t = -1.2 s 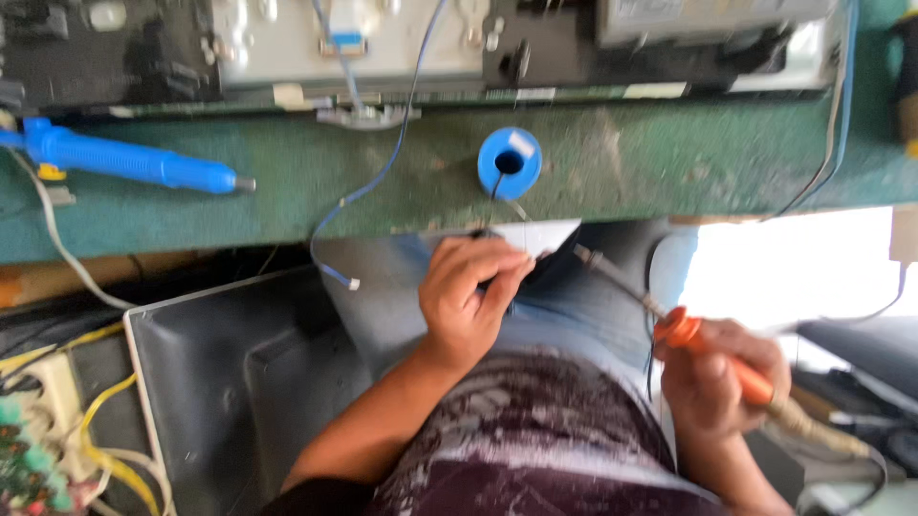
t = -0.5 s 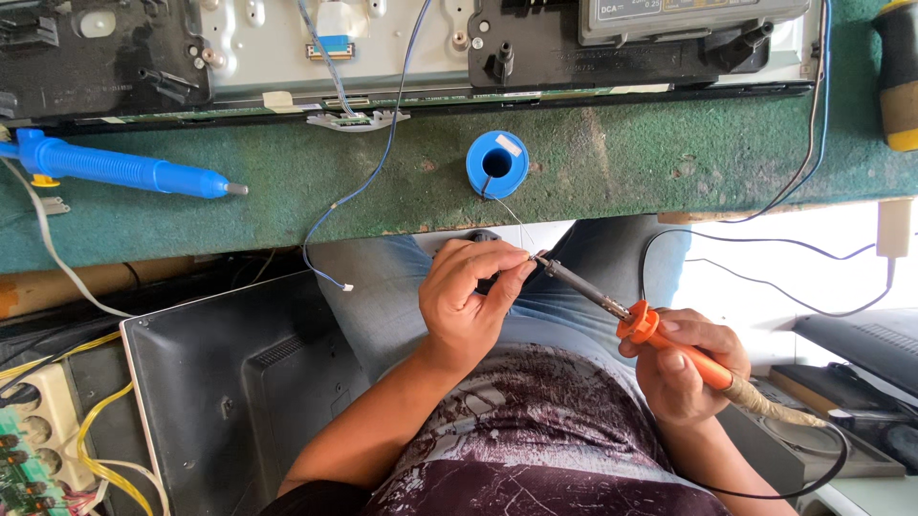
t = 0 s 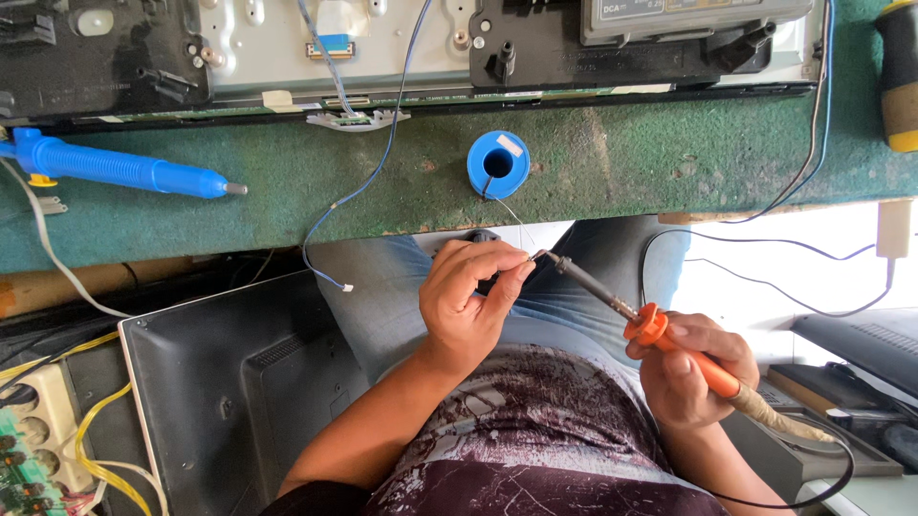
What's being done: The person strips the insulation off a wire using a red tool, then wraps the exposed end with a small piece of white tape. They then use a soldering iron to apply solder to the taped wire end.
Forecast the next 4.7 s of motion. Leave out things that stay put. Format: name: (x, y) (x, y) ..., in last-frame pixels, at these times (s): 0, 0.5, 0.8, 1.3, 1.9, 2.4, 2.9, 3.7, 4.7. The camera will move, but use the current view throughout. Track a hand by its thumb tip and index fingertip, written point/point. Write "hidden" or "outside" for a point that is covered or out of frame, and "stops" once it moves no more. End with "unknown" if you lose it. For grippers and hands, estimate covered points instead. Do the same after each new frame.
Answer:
orange-handled soldering iron: (657, 331) (654, 324) (652, 334) (673, 335) (682, 322) (643, 306) (641, 306) (627, 295) (646, 322)
short thin dark wire: (534, 258) (535, 257) (535, 259) (535, 258) (537, 283) (567, 331) (570, 328) (570, 332) (531, 246)
left hand: (528, 262)/(519, 261) (529, 263)/(520, 263) (530, 264)/(521, 262) (526, 265)/(522, 262) (534, 293)/(526, 288) (560, 337)/(548, 352) (556, 335)/(548, 355) (550, 334)/(568, 337) (526, 248)/(520, 246)
right hand: (679, 356)/(676, 334) (674, 347)/(674, 329) (677, 359)/(676, 339) (691, 356)/(690, 333) (693, 361)/(701, 343) (585, 339)/(635, 339) (579, 345)/(636, 342) (577, 340)/(630, 332) (668, 346)/(670, 330)

